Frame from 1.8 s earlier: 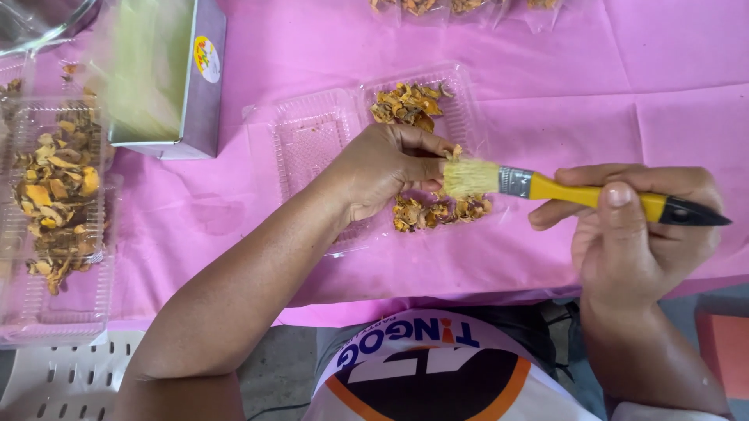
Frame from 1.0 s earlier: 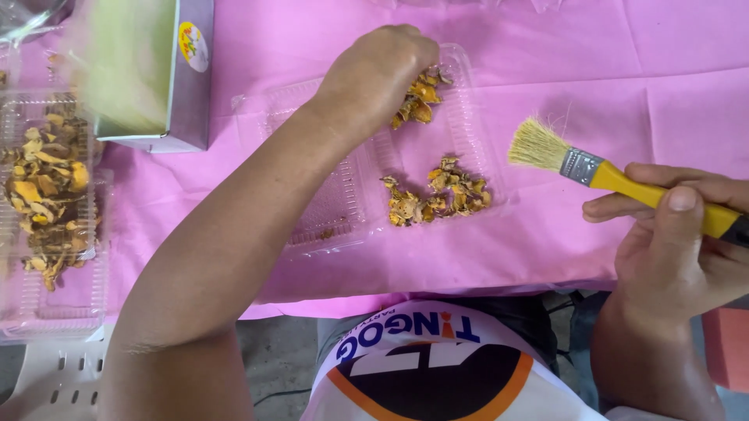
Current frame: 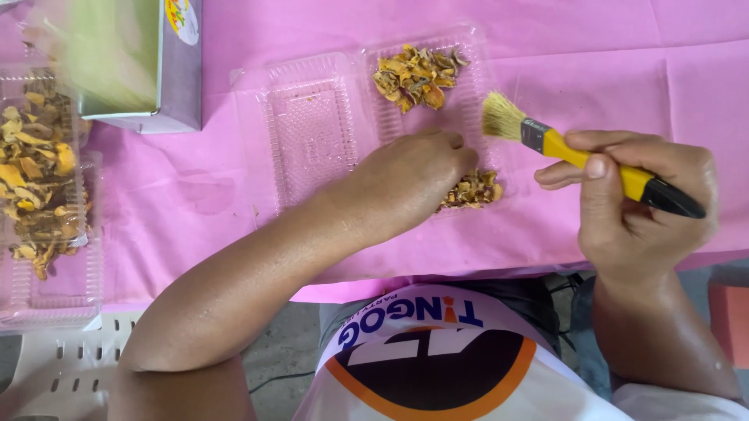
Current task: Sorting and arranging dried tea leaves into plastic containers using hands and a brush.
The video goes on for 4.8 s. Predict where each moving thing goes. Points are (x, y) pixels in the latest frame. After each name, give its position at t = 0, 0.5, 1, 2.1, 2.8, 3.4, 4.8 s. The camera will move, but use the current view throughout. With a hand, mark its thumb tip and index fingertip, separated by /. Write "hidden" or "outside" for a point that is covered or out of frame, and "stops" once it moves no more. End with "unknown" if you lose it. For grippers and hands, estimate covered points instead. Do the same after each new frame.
yellow-handled paintbrush: (589, 161) (589, 164) (598, 168) (587, 180) (642, 144) (578, 196) (539, 20)
left hand: (439, 175)/(457, 184) (468, 187)/(459, 208) (430, 177)/(460, 182) (453, 138)/(462, 113) (459, 146)/(465, 122) (450, 135)/(460, 107) (395, 73)/(462, 48)
right hand: (600, 157)/(612, 152) (604, 159)/(618, 156) (612, 165)/(622, 160) (623, 171)/(627, 168) (698, 143)/(703, 137) (615, 180)/(615, 179) (523, 58)/(498, 53)

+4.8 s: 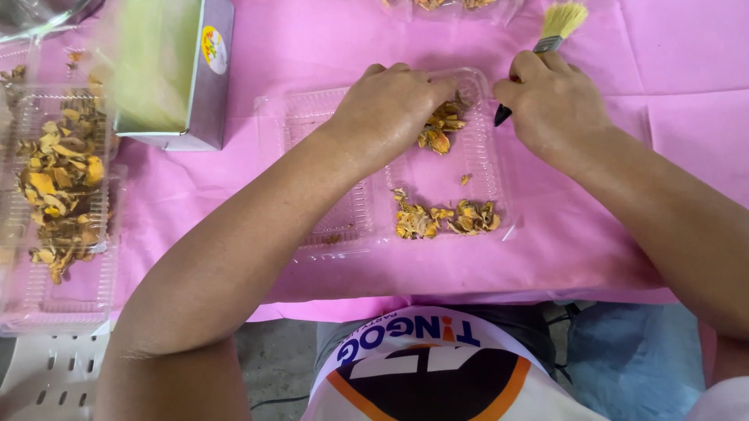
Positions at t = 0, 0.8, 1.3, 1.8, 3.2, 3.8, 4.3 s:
yellow-handled paintbrush: (538, 64) (533, 64) (578, 173) (557, 179) (558, 189) (543, 219) (552, 228)
open clear plastic clamshell container: (380, 161) (380, 161) (380, 161) (380, 161) (379, 143) stops
left hand: (407, 105)/(468, 86) (438, 186)/(438, 192) (461, 148)/(468, 150) (420, 116)/(427, 126) (402, 213)/(412, 224) (424, 183)/(440, 181) (419, 184)/(428, 198)
right hand: (524, 97)/(500, 91) (530, 86)/(508, 99) (591, 176)/(575, 159) (549, 186)/(548, 180) (555, 195)/(553, 191) (569, 223)/(551, 210) (566, 225)/(545, 211)

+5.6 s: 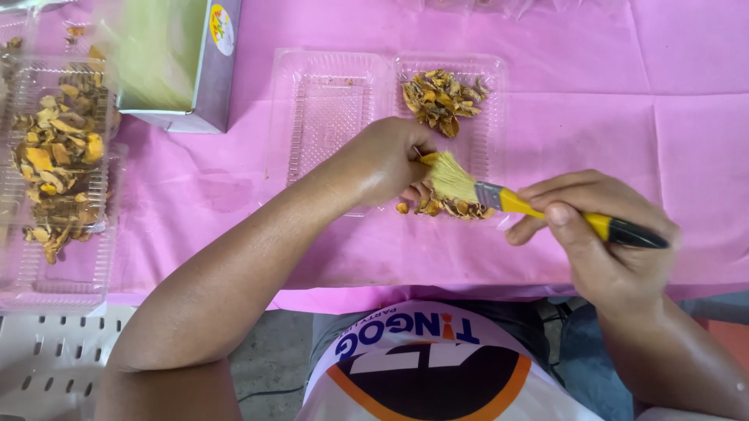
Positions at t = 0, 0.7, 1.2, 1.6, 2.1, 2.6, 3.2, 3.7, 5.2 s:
yellow-handled paintbrush: (541, 210) (638, 198) (631, 198) (631, 203) (561, 215) (583, 212) (588, 203) (603, 186) (649, 199)
round dried yellow slice: (429, 159) (437, 60) (436, 80) stops
pinch of dried tea pieces: hidden hidden hidden hidden (445, 159) (445, 150) (444, 170) (451, 134) hidden
left hand: (427, 175)/(452, 174) (427, 70)/(429, 76) (454, 189)/(439, 203) (450, 189)/(440, 190) (446, 178)/(463, 152) (446, 166)/(458, 133) (441, 183)/(461, 153) (456, 138)/(460, 107) (470, 207)/(452, 201)
right hand: (555, 210)/(537, 198) (668, 194)/(644, 187) (668, 192)/(640, 190) (660, 199)/(638, 193) (586, 211)/(567, 204) (609, 205)/(582, 203) (598, 201)/(576, 191) (617, 183)/(600, 176) (694, 199)/(663, 190)

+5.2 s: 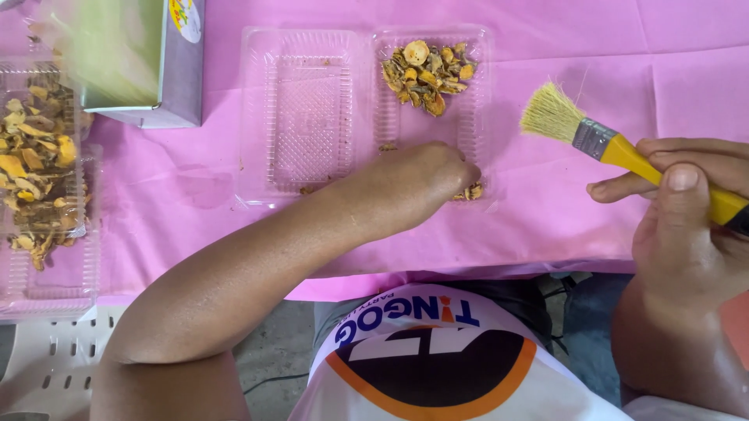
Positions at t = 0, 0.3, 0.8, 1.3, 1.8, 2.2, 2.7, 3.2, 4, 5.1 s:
yellow-handled paintbrush: (646, 168) (645, 172) (644, 173) (643, 174) (616, 192) (564, 200) (615, 174) (645, 177) (583, 176) (575, 177)
pinch of dried tea pieces: hidden hidden hidden hidden (446, 148) (438, 140) (429, 94) hidden hidden hidden
left hand: (458, 187)/(438, 182) (428, 190)/(435, 198) (438, 192)/(451, 196) (432, 193)/(438, 200) (447, 158)/(456, 146) (433, 143)/(435, 120) (432, 105)/(434, 84) (362, 66)/(391, 70) (421, 186)/(427, 197) (429, 195)/(454, 207)
right hand: (695, 166)/(662, 157) (690, 169)/(661, 156) (687, 172)/(660, 160) (681, 172)/(655, 162) (656, 189)/(635, 177) (589, 193)/(567, 186) (638, 162)/(615, 157) (678, 166)/(652, 165) (589, 167)/(581, 170) (586, 168)/(580, 176)

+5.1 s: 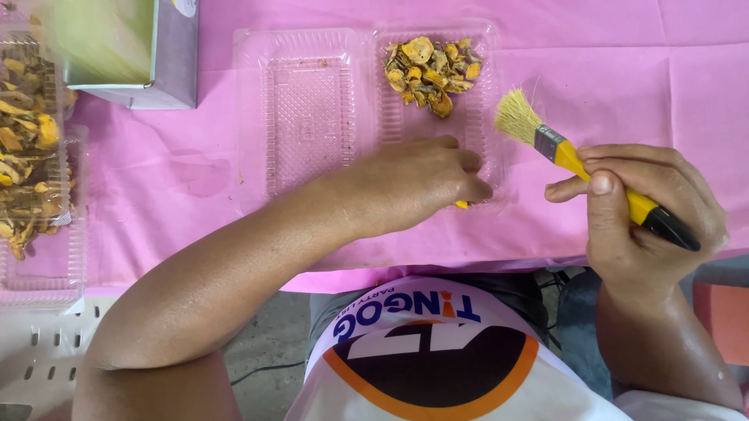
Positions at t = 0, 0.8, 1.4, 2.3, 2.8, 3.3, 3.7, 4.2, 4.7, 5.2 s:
yellow-handled paintbrush: (592, 173) (600, 180) (603, 180) (624, 185) (618, 165) (669, 166) (658, 167) (584, 178) (585, 176) (600, 180)
pinch of dried tea pieces: hidden hidden hidden (460, 144) (454, 110) hidden hidden hidden hidden hidden
left hand: (435, 188)/(460, 202) (419, 191)/(427, 198) (441, 191)/(437, 189) (460, 146)/(468, 121) (447, 113)/(455, 89) (416, 67)/(425, 66) (451, 89)/(439, 86) (447, 203)/(433, 199) (448, 207)/(432, 210) (455, 194)/(458, 189)
right hand: (604, 165)/(597, 173) (615, 167)/(608, 170) (622, 167)/(604, 175) (671, 178)/(642, 172) (659, 167)/(632, 156) (724, 164)/(690, 150) (709, 165)/(674, 155) (591, 166)/(584, 171) (591, 163)/(584, 168) (615, 172)/(601, 166)

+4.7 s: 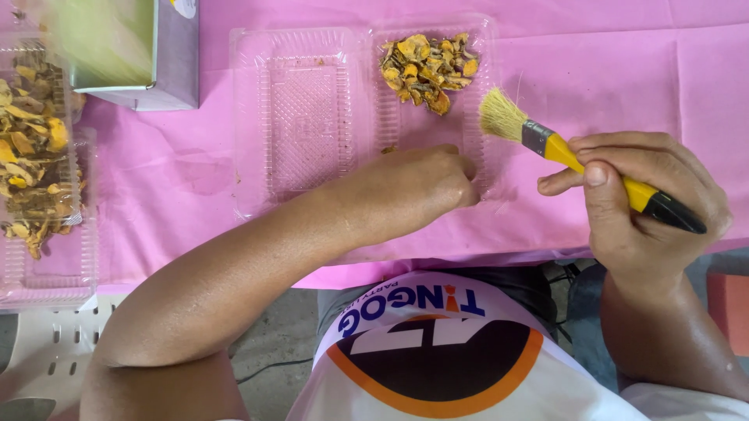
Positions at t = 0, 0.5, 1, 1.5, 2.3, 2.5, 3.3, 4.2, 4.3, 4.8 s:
yellow-handled paintbrush: (588, 167) (602, 170) (584, 203) (590, 176) (656, 165) (609, 183) (561, 181) stops
pinch of dried tea pieces: hidden (451, 190) (452, 112) (447, 121) hidden hidden hidden hidden hidden hidden
left hand: (449, 202)/(433, 205) (456, 189)/(458, 184) (452, 131)/(456, 106) (444, 141)/(448, 114) (406, 67)/(416, 74) (418, 116)/(420, 121) (372, 164)/(387, 178) (411, 194)/(413, 203) (417, 191)/(425, 190) (425, 191)/(434, 203)
right hand: (593, 154)/(586, 158) (618, 162)/(605, 156) (622, 198)/(591, 192) (625, 169)/(601, 162) (704, 158)/(671, 155) (620, 175)/(609, 170) (561, 174)/(555, 171) stops

